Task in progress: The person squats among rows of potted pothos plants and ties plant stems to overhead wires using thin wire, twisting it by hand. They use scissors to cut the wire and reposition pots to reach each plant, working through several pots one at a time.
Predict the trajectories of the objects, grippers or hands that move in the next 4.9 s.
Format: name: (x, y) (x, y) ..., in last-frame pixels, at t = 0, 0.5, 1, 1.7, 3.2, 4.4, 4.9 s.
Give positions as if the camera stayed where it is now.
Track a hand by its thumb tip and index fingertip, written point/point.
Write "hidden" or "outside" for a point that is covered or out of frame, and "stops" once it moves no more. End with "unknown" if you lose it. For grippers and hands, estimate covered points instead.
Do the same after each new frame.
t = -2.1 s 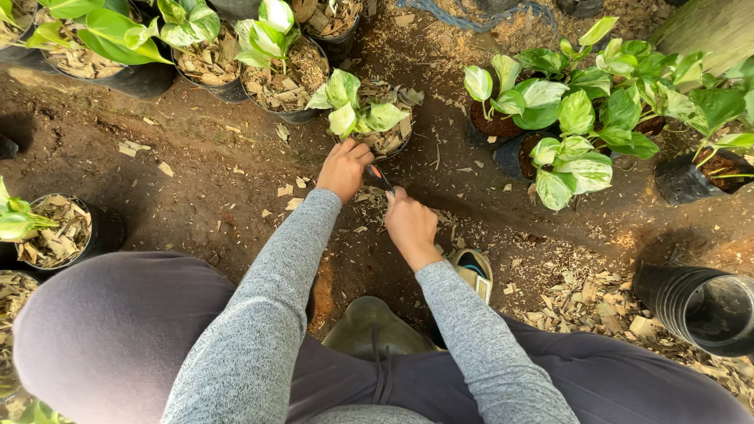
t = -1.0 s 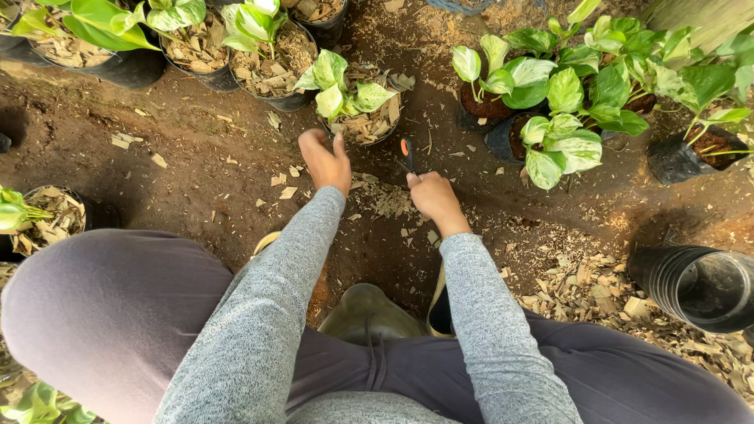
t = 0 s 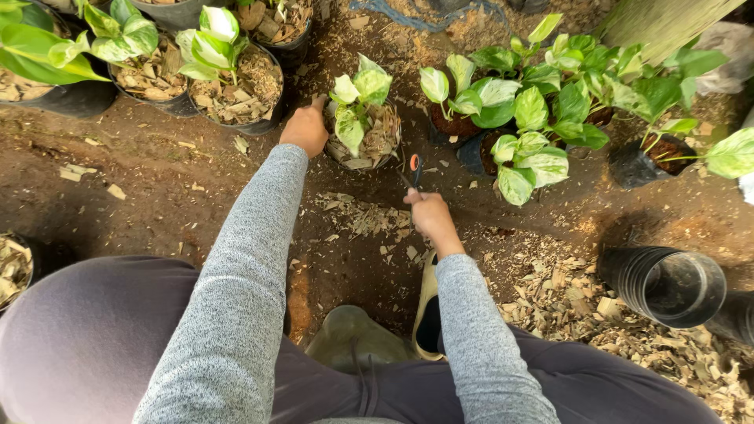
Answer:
scissors with black and orange handles: (413, 178) (404, 176) (404, 180) (386, 162) (373, 162) (422, 125) (437, 151)
small variegated pothos in black pot: (363, 132) (360, 127) (360, 124) (350, 111) (343, 101) (375, 110) (388, 102)
left hand: (316, 129)/(319, 97) (317, 152)/(303, 142) (355, 176)/(367, 158) (342, 138)/(346, 131) (310, 116)/(322, 101) (376, 164)/(386, 137) (406, 135)/(411, 121)
right hand: (411, 189)/(406, 202) (402, 186)/(398, 198) (404, 191)/(400, 202) (388, 175)/(383, 180) (375, 172)/(368, 179) (404, 130)/(401, 136) (426, 158)/(421, 170)

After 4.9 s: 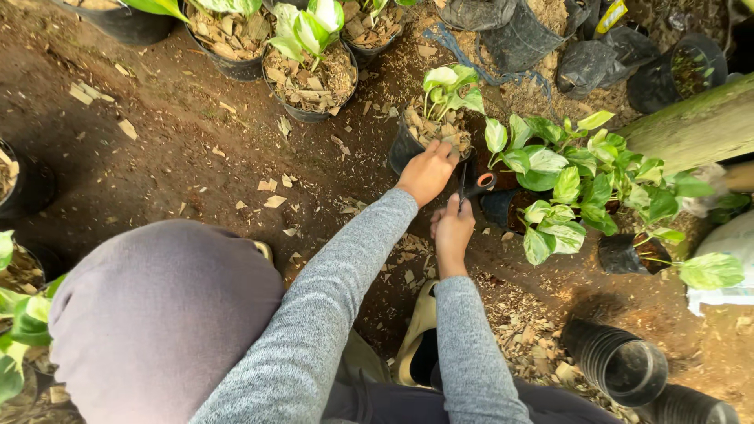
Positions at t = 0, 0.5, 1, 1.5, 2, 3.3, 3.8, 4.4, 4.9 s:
scissors with black and orange handles: (468, 192) (452, 187) (447, 190) (435, 203) (411, 197) (407, 210) (410, 206) (429, 207) (440, 203)
small variegated pothos in black pot: (431, 132) (427, 131) (427, 132) (426, 132) (412, 132) (410, 148) (408, 150) (416, 138) (423, 134)
left hand: (442, 168)/(450, 157) (429, 164)/(441, 150) (422, 167)/(434, 157) (421, 169)/(427, 163) (405, 165)/(407, 162) (391, 182)/(397, 182) (388, 189)/(393, 187) (370, 162)/(363, 137) (391, 153)/(384, 136)
right hand: (456, 195)/(446, 204) (444, 199)/(436, 194) (442, 204)/(439, 198) (440, 201)/(420, 197) (413, 199)/(395, 196) (411, 209)/(391, 208) (407, 214)/(399, 216) (432, 206)/(412, 203) (444, 202)/(422, 201)

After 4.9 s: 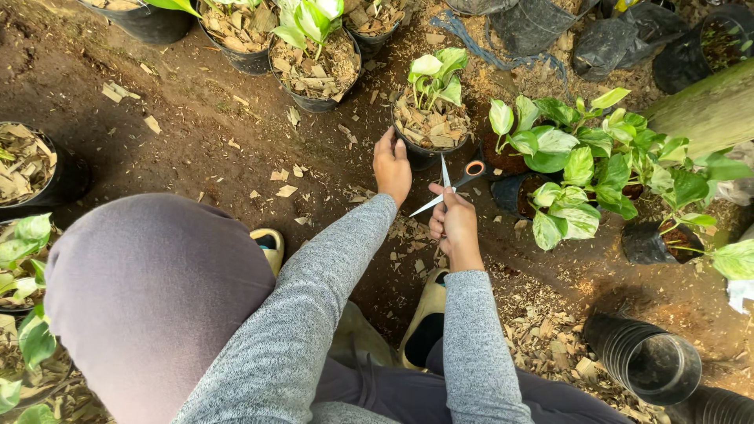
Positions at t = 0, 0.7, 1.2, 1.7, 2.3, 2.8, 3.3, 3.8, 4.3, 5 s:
scissors with black and orange handles: (448, 190) (437, 184) (469, 182) (467, 182) (448, 182) (420, 183) (415, 179) (411, 175) (415, 194) (416, 200)
small variegated pothos in black pot: (431, 121) (417, 130) (404, 134) (399, 130) (392, 142) (391, 138) (393, 135) (396, 134) (395, 136) (401, 139)
left hand: (398, 141)/(392, 125) (386, 136)/(376, 115) (387, 162)/(368, 159) (368, 143)/(363, 140) (354, 120)/(353, 121) (355, 120)/(355, 121) (357, 122)/(357, 129) (358, 125)/(357, 129) (355, 136)/(351, 132) (362, 139)/(360, 139)
right hand: (451, 188)/(430, 188) (436, 194)/(425, 196) (468, 185)/(452, 186) (466, 186)/(451, 187) (446, 187)/(432, 190) (423, 193)/(409, 200) (419, 191)/(408, 198) (415, 190)/(418, 204) (419, 192)/(396, 192) (419, 198)/(397, 200)

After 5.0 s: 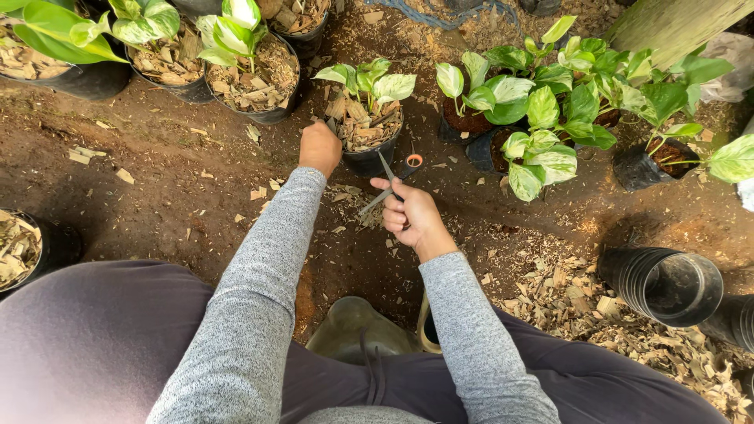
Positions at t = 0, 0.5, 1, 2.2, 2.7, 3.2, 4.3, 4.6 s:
scissors with black and orange handles: (392, 184) (393, 185) (394, 165) (407, 175) (398, 186) (411, 179) (288, 112) (237, 147)
small variegated pothos in black pot: (366, 127) (369, 128) (368, 127) (372, 86) (355, 48) (358, 55) hidden hidden
left hand: (328, 137)/(326, 137) (327, 137)/(326, 134) (328, 141)/(327, 134) (332, 90)/(328, 79) (324, 57)/(319, 55) (328, 60)/(316, 60) (116, 195)/(114, 192) (66, 254)/(93, 253)
right hand: (395, 181)/(374, 188) (393, 185)/(378, 190) (399, 181)/(404, 187) (411, 173)/(388, 175) (401, 187)/(385, 192) (411, 180)/(397, 185) (268, 137)/(250, 107) (226, 170)/(211, 154)

